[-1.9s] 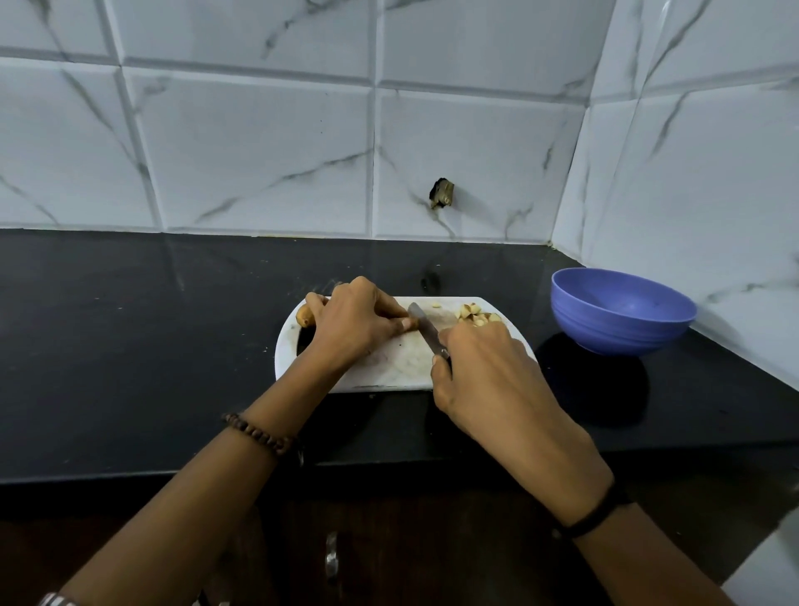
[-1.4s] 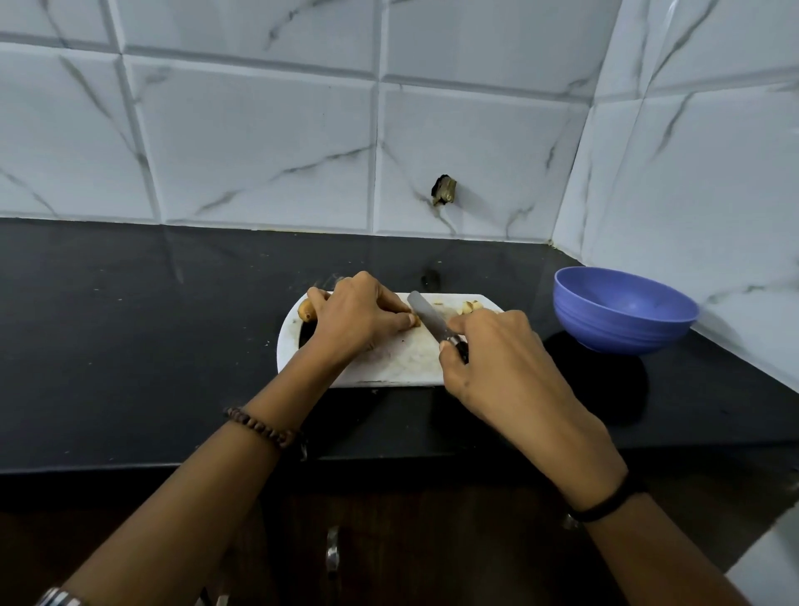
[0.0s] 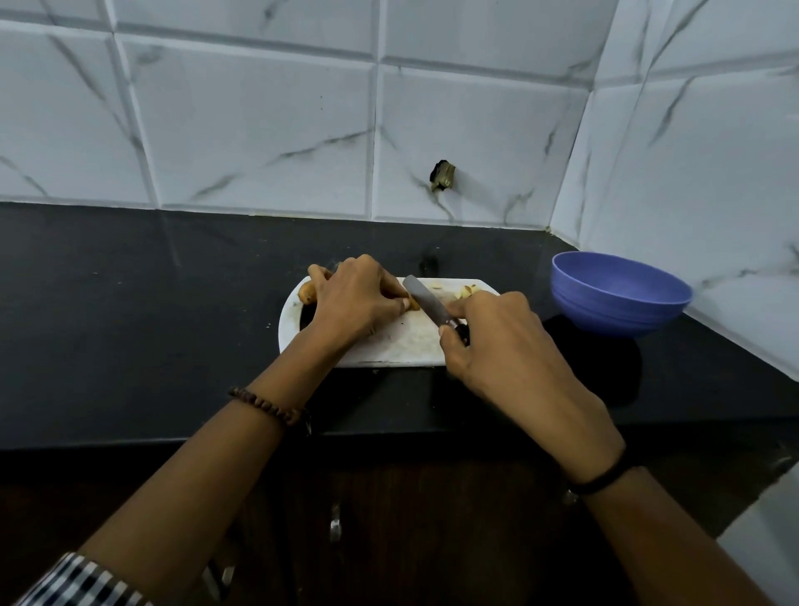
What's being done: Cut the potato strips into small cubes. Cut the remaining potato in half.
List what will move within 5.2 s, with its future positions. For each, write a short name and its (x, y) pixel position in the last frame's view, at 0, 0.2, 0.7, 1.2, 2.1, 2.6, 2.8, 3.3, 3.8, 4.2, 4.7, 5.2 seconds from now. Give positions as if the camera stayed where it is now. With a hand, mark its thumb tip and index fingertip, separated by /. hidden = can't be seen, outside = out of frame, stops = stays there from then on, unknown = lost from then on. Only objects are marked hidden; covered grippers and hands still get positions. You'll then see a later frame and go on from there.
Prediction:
black-handled kitchen knife: (439, 312) (433, 310) (430, 326) (471, 325) (488, 326) (474, 329) (485, 327) (476, 324) (453, 322) (459, 323) (456, 296) (439, 308)
small brown potato: (307, 292) (307, 292) (307, 292) (307, 292) (307, 292) (307, 292) (307, 292) (307, 292) (316, 291) (404, 301) stops
left hand: (406, 286)/(411, 288) (408, 286)/(413, 289) (409, 286)/(409, 289) (398, 292)/(406, 292) (331, 266)/(354, 253) (337, 253)/(348, 251) (346, 260)/(337, 263) (286, 260)/(297, 258) (329, 286)/(311, 276) (395, 313)/(415, 286) (418, 308)/(411, 288) (414, 307)/(405, 288)
right hand: (442, 319)/(446, 306) (444, 318)/(447, 315) (435, 344)/(434, 330) (475, 332)/(469, 302) (488, 336)/(495, 311) (476, 338)/(481, 314) (488, 335)/(494, 310) (476, 332)/(482, 300) (458, 327)/(460, 306) (460, 323)/(457, 293) (456, 309)/(457, 317) (440, 314)/(457, 349)

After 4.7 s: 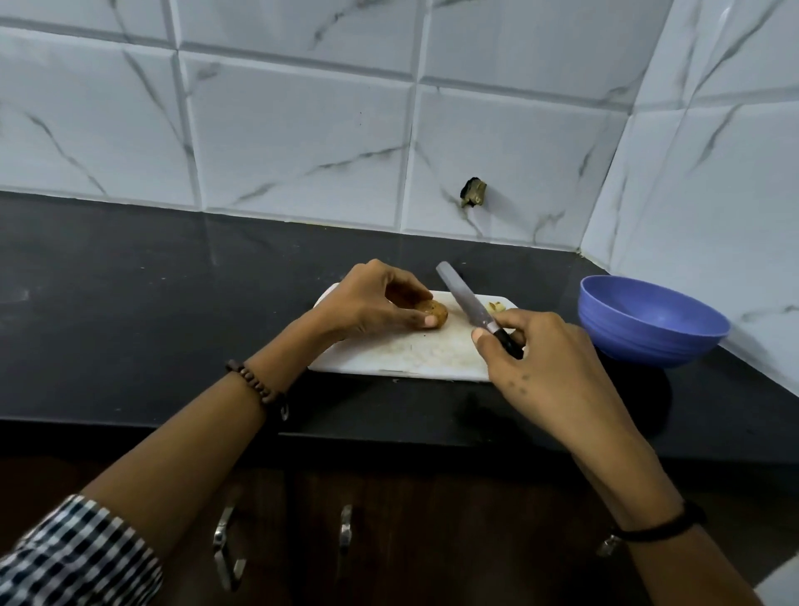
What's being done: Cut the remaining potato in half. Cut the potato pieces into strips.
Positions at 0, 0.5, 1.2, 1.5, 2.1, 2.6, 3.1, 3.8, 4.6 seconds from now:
black-handled kitchen knife: (479, 312) (462, 323) (438, 299) (440, 305) (452, 347) (479, 354) (485, 319) (491, 309) (468, 319)
brown-skinned potato half: hidden hidden hidden hidden hidden (400, 282) (373, 299) hidden hidden
left hand: (441, 321)/(435, 301) (437, 320)/(429, 301) (437, 323)/(432, 307) (436, 324)/(440, 308) (432, 320)/(426, 306) (403, 292)/(406, 288) (378, 296)/(369, 295) (439, 309)/(442, 293) (434, 313)/(428, 304)
right hand: (479, 325)/(479, 333) (463, 329)/(478, 364) (450, 312)/(460, 322) (453, 318)/(461, 321) (452, 364)/(464, 367) (485, 357)/(497, 376) (496, 321)/(494, 325) (500, 313)/(496, 318) (474, 325)/(475, 326)

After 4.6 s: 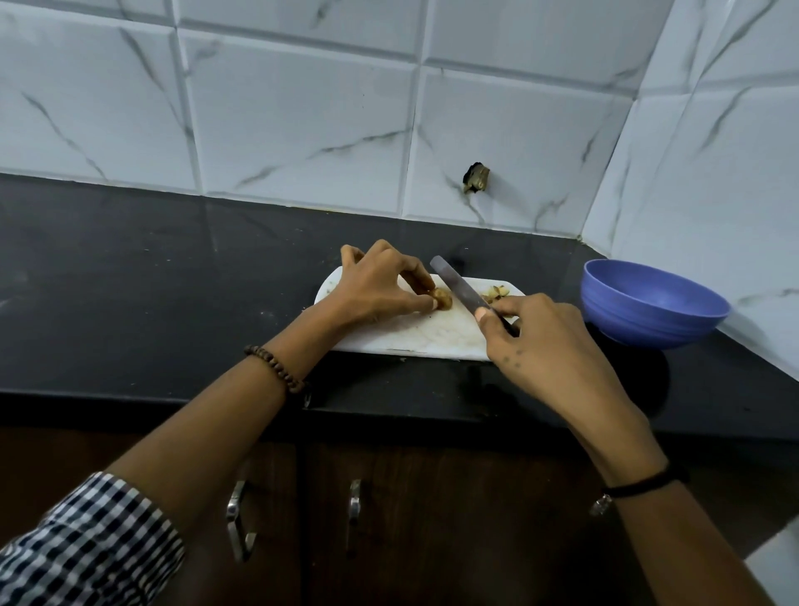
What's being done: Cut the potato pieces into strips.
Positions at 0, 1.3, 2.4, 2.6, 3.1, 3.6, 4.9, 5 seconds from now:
black-handled kitchen knife: (474, 300) (488, 331) (485, 302) (473, 303) (450, 291) (460, 312) (488, 318) (486, 317)
small brown potato: (441, 299) (434, 292) (435, 294) (435, 293) (435, 293) (432, 294) (400, 286) (400, 286)
left hand: (440, 295)/(433, 287) (432, 286)/(430, 276) (439, 287)/(430, 277) (433, 284)/(428, 280) (431, 287)/(429, 288) (437, 286)/(438, 270) (383, 247)/(381, 250) (387, 260)/(385, 263)
right hand: (481, 305)/(481, 307) (497, 335)/(500, 344) (495, 305)/(491, 298) (483, 305)/(478, 307) (461, 300)/(470, 316) (471, 320)/(479, 329) (496, 321)/(492, 318) (496, 320)/(490, 319)

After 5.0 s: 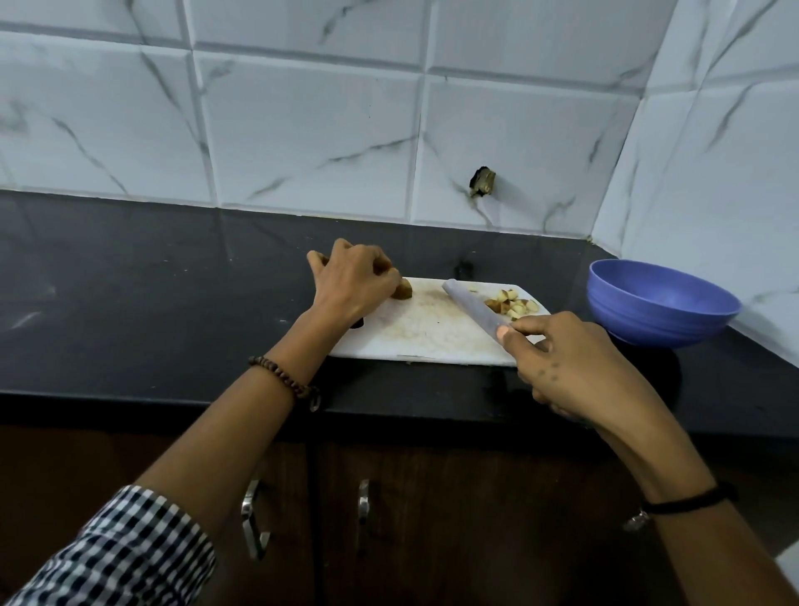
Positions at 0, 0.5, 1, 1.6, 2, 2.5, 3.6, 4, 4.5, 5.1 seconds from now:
black-handled kitchen knife: (489, 319) (492, 318) (485, 314) (486, 307) (505, 306) (494, 311) (471, 327) (509, 312) (473, 319) (477, 270)
pale potato strip: hidden hidden hidden hidden (444, 285) (448, 305) stops
left hand: (393, 265)/(391, 268) (384, 266)/(374, 297) (388, 254)/(393, 245) (423, 259)/(433, 251) (446, 291)/(449, 281) (439, 298)/(444, 296) (445, 298)/(448, 296) (437, 296)/(450, 294) (444, 301)/(456, 294) (432, 296)/(449, 297)
right hand: (498, 321)/(494, 321) (499, 319)/(496, 313) (494, 317)/(489, 313) (492, 305)/(465, 325) (514, 306)/(494, 325) (497, 310)/(496, 318) (475, 350)/(481, 350) (517, 314)/(512, 324) (475, 323)/(478, 334) (478, 301)/(494, 311)

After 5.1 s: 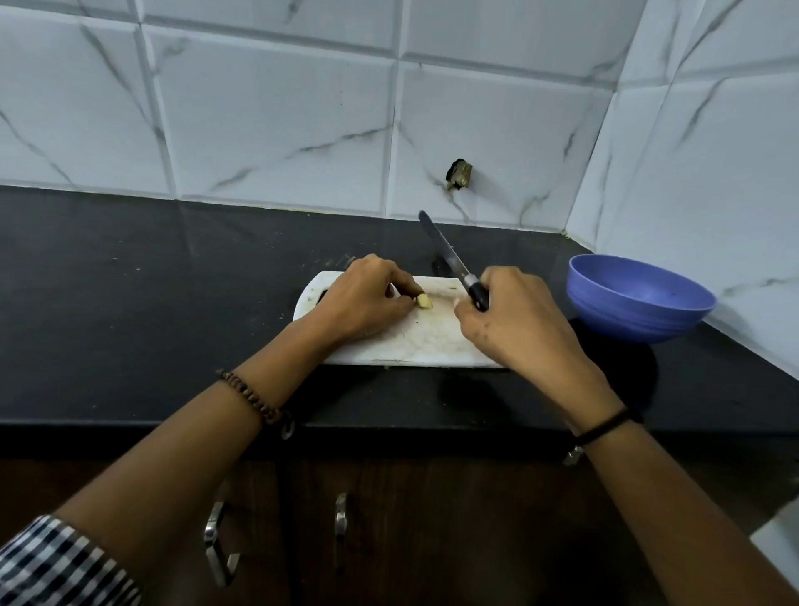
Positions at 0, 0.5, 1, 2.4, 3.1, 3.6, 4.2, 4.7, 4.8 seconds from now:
black-handled kitchen knife: (458, 267) (422, 252) (418, 261) (445, 297) (441, 299) (434, 300) (436, 315) (474, 330) (482, 314)
left hand: (410, 295)/(428, 295) (417, 295)/(428, 291) (414, 295)/(426, 288) (420, 292)/(409, 295) (419, 293)/(417, 298) (415, 294)/(408, 300) (415, 289)/(397, 295) (419, 291)/(417, 289) (415, 289)/(418, 289)
right hand: (459, 300)/(476, 311) (429, 295)/(431, 283) (430, 310)/(435, 292) (453, 302)/(459, 314) (455, 315)/(458, 317) (447, 325)/(444, 318) (445, 357)/(447, 341) (482, 331)/(488, 335) (488, 314)/(494, 315)

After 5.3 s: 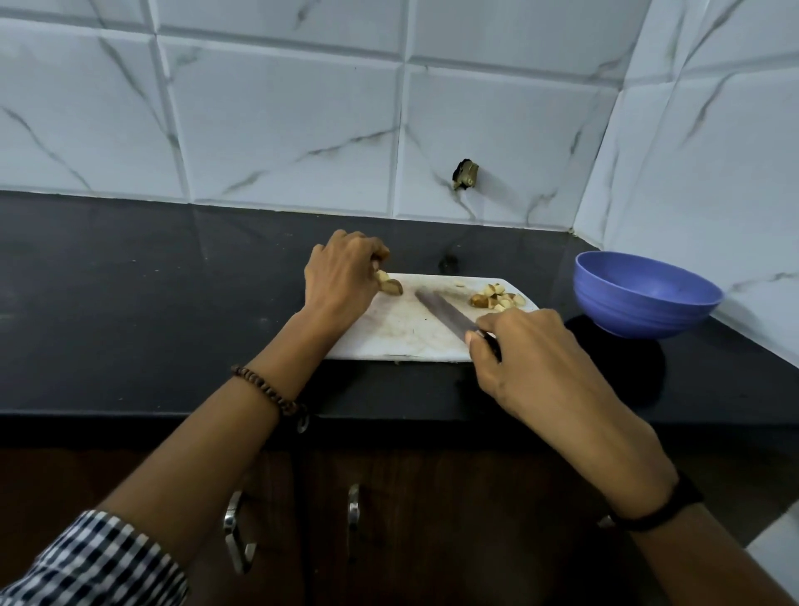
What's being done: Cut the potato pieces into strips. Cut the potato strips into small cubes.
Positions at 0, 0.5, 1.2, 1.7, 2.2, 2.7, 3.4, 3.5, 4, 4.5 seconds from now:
black-handled kitchen knife: (462, 325) (477, 339) (483, 321) (447, 313) (429, 315) (479, 308) (458, 308) (455, 306) (440, 313) (487, 322)
pale potato strip: hidden hidden hidden hidden (335, 207) (425, 280) (428, 298) (427, 299) (419, 298) (427, 297)
left hand: (368, 254)/(383, 250) (394, 274)/(399, 273) (370, 268)/(386, 263) (372, 272)/(385, 264) (328, 204)/(327, 194) (420, 278)/(426, 268) (422, 288)/(427, 282) (420, 290)/(427, 283) (420, 283)/(420, 281) (416, 282)/(421, 276)
right hand: (467, 330)/(461, 315) (487, 338)/(507, 387) (495, 322)/(494, 317) (455, 311)/(463, 326) (435, 312)/(446, 329) (488, 307)/(489, 303) (463, 311)/(470, 318) (461, 310)/(467, 322) (448, 331)/(451, 335) (491, 323)/(498, 336)

